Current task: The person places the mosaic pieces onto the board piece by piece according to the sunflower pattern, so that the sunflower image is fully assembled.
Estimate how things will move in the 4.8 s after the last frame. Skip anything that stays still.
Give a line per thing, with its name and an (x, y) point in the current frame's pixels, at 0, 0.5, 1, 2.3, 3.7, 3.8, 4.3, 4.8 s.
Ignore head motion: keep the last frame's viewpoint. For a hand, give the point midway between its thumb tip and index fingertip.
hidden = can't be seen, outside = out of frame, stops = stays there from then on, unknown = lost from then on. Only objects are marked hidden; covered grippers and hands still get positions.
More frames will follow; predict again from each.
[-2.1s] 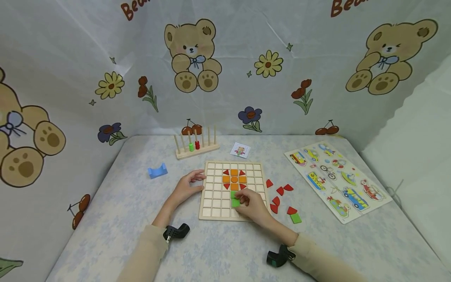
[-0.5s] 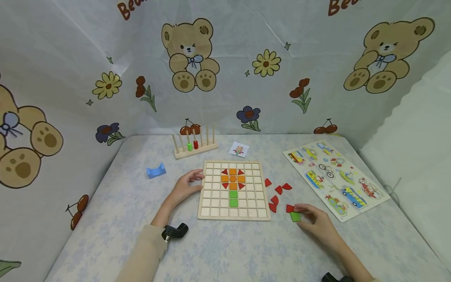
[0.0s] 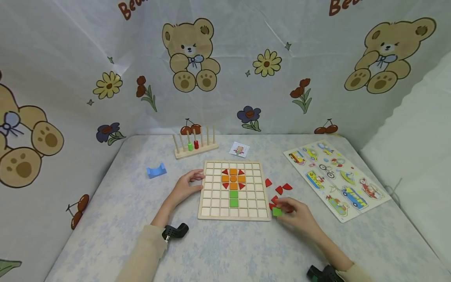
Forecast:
green square tile: (277, 211) (236, 208) (234, 211) stops
red quarter-circle tile: (279, 190) (279, 190) (279, 190) (279, 189) (242, 194) stops
right hand: (278, 210) (237, 208) (235, 211) (282, 187) (244, 192) (243, 191) (266, 178) (272, 181)

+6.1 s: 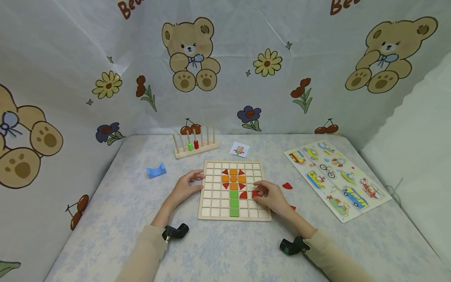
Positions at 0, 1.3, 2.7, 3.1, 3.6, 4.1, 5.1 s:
red quarter-circle tile: (288, 186) (287, 185) (243, 202) stops
right hand: (256, 193) (287, 183) (241, 202) (240, 202) (266, 194) (278, 195) (280, 194)

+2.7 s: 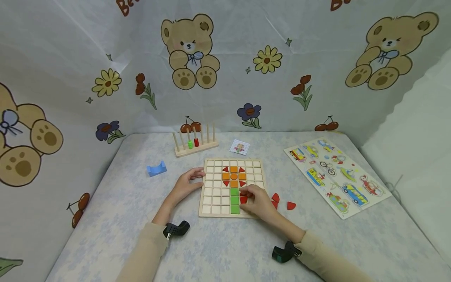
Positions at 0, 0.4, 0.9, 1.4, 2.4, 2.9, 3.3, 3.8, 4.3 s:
red quarter-circle tile: (276, 197) (276, 197) (276, 195) (276, 194) (275, 194) (275, 193) (253, 188) (218, 191) (216, 192)
right hand: (242, 200) (241, 200) (267, 192) (279, 192) (280, 191) (278, 191) (256, 187) (219, 189) (217, 190)

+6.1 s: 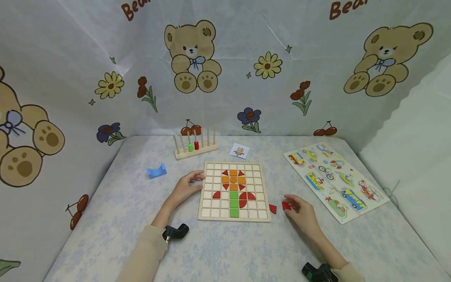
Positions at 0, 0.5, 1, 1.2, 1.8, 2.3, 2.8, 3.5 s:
red quarter-circle tile: (285, 205) (251, 193) (226, 194) stops
red quarter-circle tile: (273, 208) (273, 208) (273, 208) (273, 208) (273, 208) (273, 208) (273, 205) (255, 200)
right hand: (288, 203) (252, 193) (226, 193) (224, 193) (240, 188) (276, 203) (278, 203) (258, 199)

